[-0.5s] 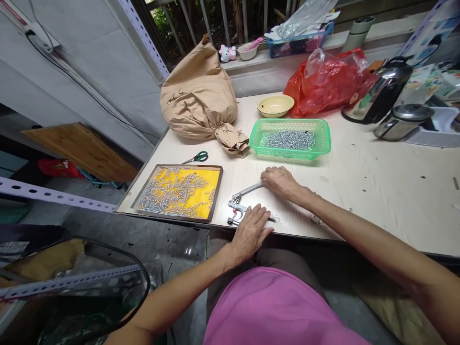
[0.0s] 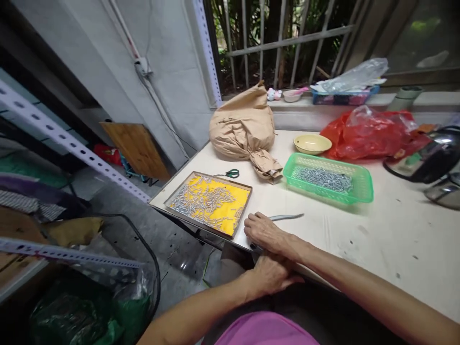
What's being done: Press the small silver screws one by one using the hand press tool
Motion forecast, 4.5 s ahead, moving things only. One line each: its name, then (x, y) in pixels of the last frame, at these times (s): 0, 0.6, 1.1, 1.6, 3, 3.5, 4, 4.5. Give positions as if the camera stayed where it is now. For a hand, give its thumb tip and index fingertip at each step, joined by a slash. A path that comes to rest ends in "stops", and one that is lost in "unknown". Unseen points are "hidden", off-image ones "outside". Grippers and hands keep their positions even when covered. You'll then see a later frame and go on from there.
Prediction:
silver hand press tool: (267, 233) (268, 235) (268, 228) (272, 232) (274, 233) (271, 233) (273, 233) (283, 232)
left hand: (304, 285)/(300, 255) (252, 221)/(257, 217) (228, 207)/(236, 207) (234, 207)/(234, 210) (266, 240)/(258, 242) (262, 240)/(259, 243) (261, 237)/(256, 243) (281, 241)/(288, 224)
right hand: (248, 234)/(250, 236) (317, 187)/(317, 178) (285, 245)/(277, 235) (288, 244)/(282, 238) (287, 247)/(287, 233) (285, 250)/(282, 215) (288, 244)/(281, 221) (291, 247)/(289, 218)

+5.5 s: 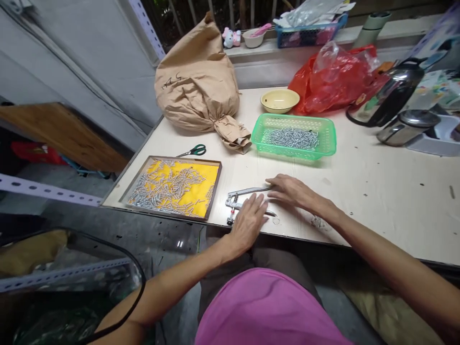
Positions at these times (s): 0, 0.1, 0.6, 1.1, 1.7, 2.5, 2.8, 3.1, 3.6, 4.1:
small silver screw: hidden hidden hidden hidden hidden (229, 207) (232, 215) stops
left hand: (266, 217)/(269, 205) (273, 225)/(274, 212) (272, 233)/(273, 218) (206, 196)/(211, 196) (202, 199)/(204, 200) (226, 208)/(225, 210) (232, 214)/(231, 218) (234, 215)/(230, 220) (236, 218)/(231, 221) (236, 218)/(231, 222)
right hand: (267, 195)/(265, 188) (268, 185)/(267, 184) (230, 219)/(232, 220) (271, 130)/(268, 124) (261, 196)/(254, 191) (266, 214)/(258, 214) (267, 214)/(259, 215) (267, 214)/(259, 215) (261, 214)/(256, 179) (261, 215)/(257, 187)

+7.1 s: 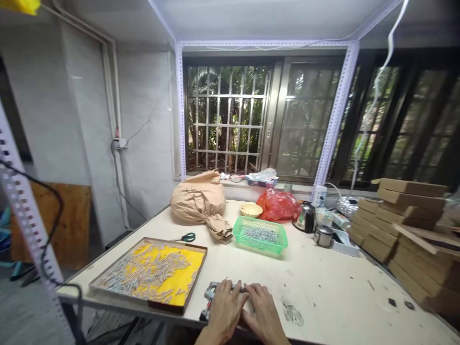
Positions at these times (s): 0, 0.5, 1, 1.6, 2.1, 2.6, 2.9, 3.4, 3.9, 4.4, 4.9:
silver hand press tool: (219, 299) (222, 297) (221, 298) (227, 301) (221, 311) (223, 316) (225, 320) (226, 310) (230, 297) stops
left hand: (242, 300)/(247, 292) (236, 295)/(247, 285) (238, 293)/(245, 286) (237, 294)/(247, 286) (248, 297)/(243, 306) (248, 298)/(243, 305) (250, 299)/(243, 307) (252, 298)/(246, 307) (244, 305)/(245, 286) (245, 297)/(241, 294) (206, 262)/(205, 266)
right hand: (247, 308)/(242, 288) (246, 306)/(244, 284) (246, 306)/(246, 298) (250, 312)/(246, 306) (247, 320)/(247, 318) (245, 321)/(247, 316) (247, 321)/(249, 312) (248, 319)/(250, 310) (248, 309)/(248, 294) (247, 288)/(250, 294) (255, 311)/(252, 277)

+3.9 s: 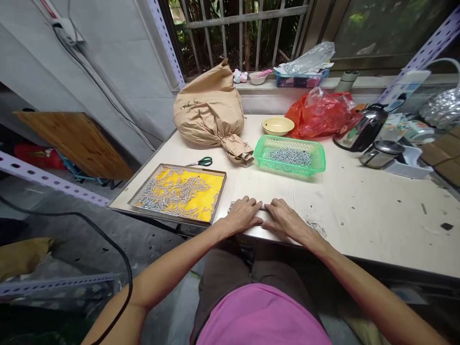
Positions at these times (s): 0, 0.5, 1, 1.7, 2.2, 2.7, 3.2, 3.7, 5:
silver hand press tool: (246, 213) (246, 213) (245, 215) (246, 212) (246, 210) (249, 208) (262, 200) stops
small silver screw: hidden hidden hidden hidden hidden (222, 198) (241, 215) (252, 216) hidden
left hand: (260, 221)/(262, 206) (261, 214)/(257, 211) (219, 188)/(219, 191) (207, 186)/(207, 190) (206, 188)/(207, 191) (225, 200)/(222, 198) (241, 217)/(242, 216) (250, 225)/(256, 221) (261, 231)/(270, 231)
right hand: (264, 223)/(264, 212) (263, 208)/(266, 211) (271, 225)/(270, 200) (264, 222)/(258, 216) (247, 220)/(243, 221) (240, 219)/(239, 222) (255, 208)/(254, 212) (253, 210)/(252, 213) (256, 210)/(258, 212)

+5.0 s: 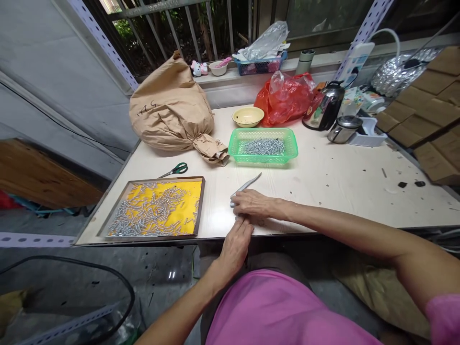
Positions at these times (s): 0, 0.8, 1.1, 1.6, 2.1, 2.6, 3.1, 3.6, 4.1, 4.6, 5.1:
silver hand press tool: (244, 198) (246, 200) (246, 200) (247, 203) (248, 208) stops
small silver screw: hidden (242, 210) (239, 210) (241, 214) (242, 221) (243, 221) (239, 225) (236, 220) (243, 221) stops
left hand: (247, 233)/(257, 230) (242, 212)/(242, 211) (241, 209)/(240, 211) (245, 213)/(238, 220) (248, 220)/(240, 225) (248, 221)/(240, 229) (238, 222)/(236, 228) (235, 220)/(235, 224) (247, 217)/(239, 224) (247, 223)/(240, 229) (249, 224)/(242, 229)
right hand: (240, 212)/(242, 214) (268, 138)/(270, 126) (270, 196)/(265, 188) (275, 205)/(268, 205) (276, 208)/(271, 210) (276, 208)/(272, 209) (277, 208)/(272, 209) (278, 208)/(273, 210) (279, 209)/(272, 211) (278, 209)/(273, 211) (267, 218)/(255, 187)

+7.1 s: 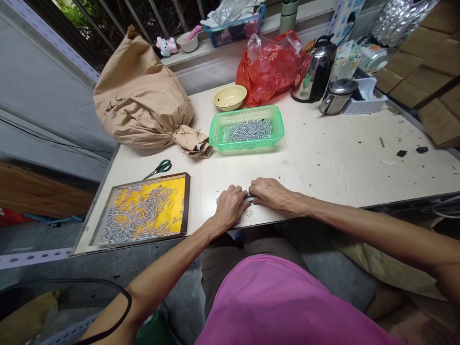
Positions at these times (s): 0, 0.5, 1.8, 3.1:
silver hand press tool: (239, 201) (233, 207) (227, 217) (234, 207)
left hand: (250, 203)/(246, 199) (254, 216)/(254, 202) (163, 214)/(167, 215) (227, 217)/(224, 224)
right hand: (254, 199)/(256, 198) (252, 197)/(252, 191) (223, 141)/(223, 133) (251, 211)/(253, 212)

